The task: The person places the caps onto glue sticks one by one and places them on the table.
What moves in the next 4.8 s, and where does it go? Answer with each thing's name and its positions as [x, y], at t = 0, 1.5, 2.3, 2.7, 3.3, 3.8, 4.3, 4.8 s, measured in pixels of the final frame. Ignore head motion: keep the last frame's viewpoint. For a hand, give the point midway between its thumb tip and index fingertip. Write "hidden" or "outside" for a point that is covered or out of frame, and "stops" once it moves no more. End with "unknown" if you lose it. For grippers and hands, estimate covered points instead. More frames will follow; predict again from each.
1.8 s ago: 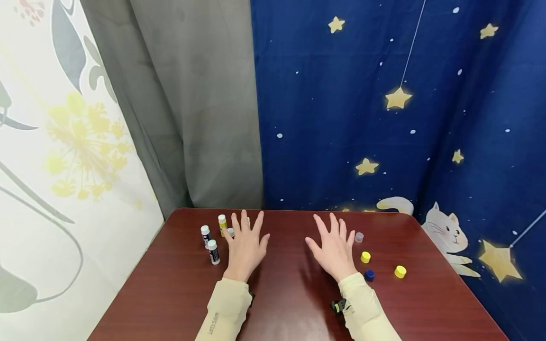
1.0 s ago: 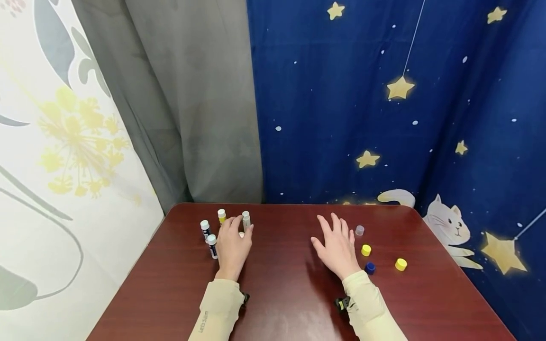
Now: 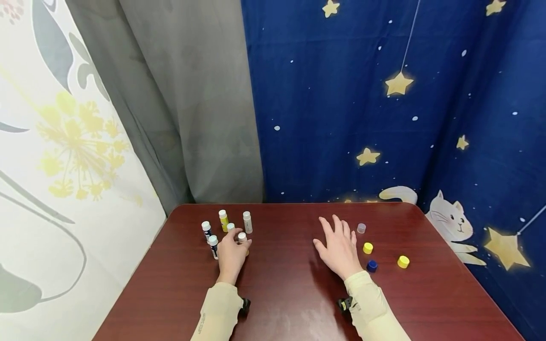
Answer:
right hand: [313, 230] [317, 228] [335, 223] [346, 226] [355, 234] [358, 242] [361, 246] [360, 242]

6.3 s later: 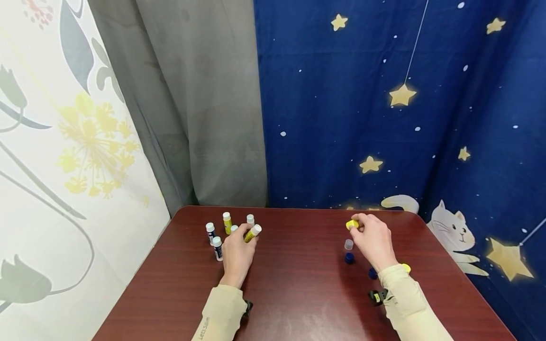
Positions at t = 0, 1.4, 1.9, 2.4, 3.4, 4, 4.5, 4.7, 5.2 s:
yellow glue stick: [251, 235] [260, 236] [265, 235] [270, 235] [277, 234] stops
yellow cap: [352, 224] [332, 218] [323, 216] [314, 215] [296, 224] [293, 225] [293, 225] [292, 226] hidden
left hand: [251, 232] [260, 234] [264, 234] [269, 234] [276, 233] stops
right hand: [349, 223] [326, 216] [318, 214] [308, 214] [291, 222] [288, 224] stops

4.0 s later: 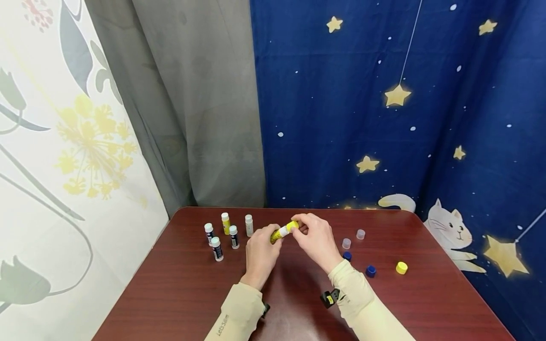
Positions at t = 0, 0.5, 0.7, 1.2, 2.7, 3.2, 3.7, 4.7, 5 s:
yellow glue stick: [278, 234] [279, 234] [279, 234] [279, 235] [281, 236] [282, 236] [283, 236] [291, 236] [301, 230]
yellow cap: [292, 225] [292, 226] [291, 227] hidden [289, 230] [289, 231] [289, 231] [302, 228] [313, 223]
left hand: [277, 235] [277, 234] [278, 235] [278, 234] [280, 235] [280, 235] [280, 236] [289, 236] [284, 235]

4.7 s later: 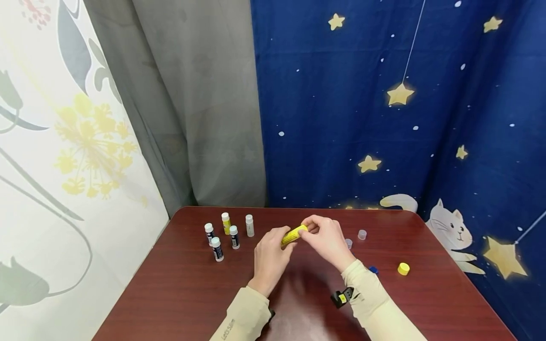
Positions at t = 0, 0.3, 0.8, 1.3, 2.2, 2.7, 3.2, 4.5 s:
yellow glue stick: [291, 237] [301, 231] [315, 227] [326, 224] [357, 223] [375, 223] [393, 227] [424, 239]
yellow cap: [302, 229] [314, 224] [327, 220] [338, 217] [368, 215] [386, 215] [403, 218] [432, 228]
left hand: [289, 237] [284, 236] [277, 234] [268, 233] [242, 229] [233, 232] [229, 234] [216, 236]
right hand: [296, 229] [307, 224] [320, 220] [331, 217] [362, 216] [380, 216] [398, 220] [427, 231]

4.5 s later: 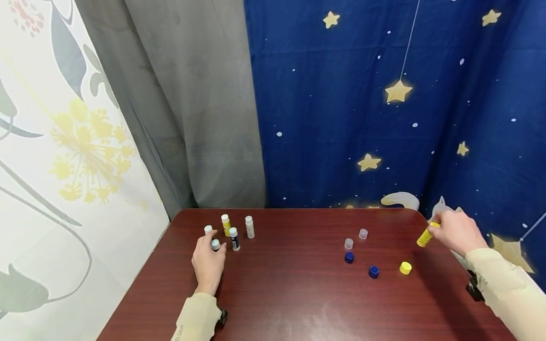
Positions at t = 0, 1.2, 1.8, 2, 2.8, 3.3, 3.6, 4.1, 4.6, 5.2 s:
yellow glue stick: [426, 238] [433, 254] stops
yellow cap: [434, 226] [440, 241] [441, 241] [441, 240] hidden hidden hidden hidden [442, 243] [442, 243]
dark blue glue stick: [216, 247] [216, 247] [217, 247] [216, 247] [216, 246] [216, 244] [217, 241] [220, 238] [223, 235] [226, 235]
left hand: [215, 238] [214, 244] [215, 249] [215, 250] [214, 248] [215, 244] [215, 242] [217, 238] [221, 236] [225, 234]
right hand: [429, 229] [435, 244] [436, 243] [435, 242] [427, 229] [416, 229] [409, 232] [397, 239] [386, 245] [371, 259]

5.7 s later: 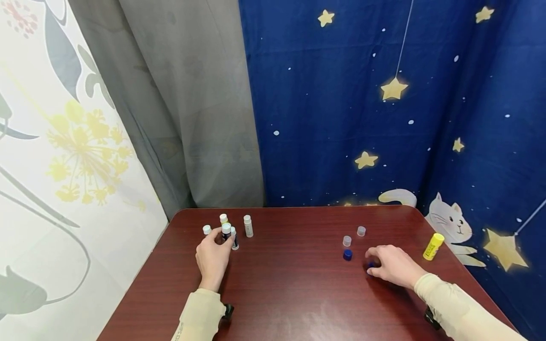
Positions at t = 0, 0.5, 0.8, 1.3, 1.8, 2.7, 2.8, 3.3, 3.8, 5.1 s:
dark blue glue stick: [226, 234] [228, 233] [230, 233] [233, 231] [234, 231] [244, 232] [245, 233] [248, 234] [252, 235] [260, 236]
blue cap: [371, 266] [373, 267] [374, 264] [369, 253] [363, 244] [352, 232] [350, 231] [344, 229] [339, 229] [320, 229]
left hand: [224, 233] [225, 232] [228, 232] [231, 230] [233, 229] [242, 230] [244, 230] [247, 231] [251, 233] [259, 235]
right hand: [363, 267] [365, 270] [366, 266] [362, 254] [357, 245] [346, 234] [344, 233] [337, 231] [332, 231] [313, 231]

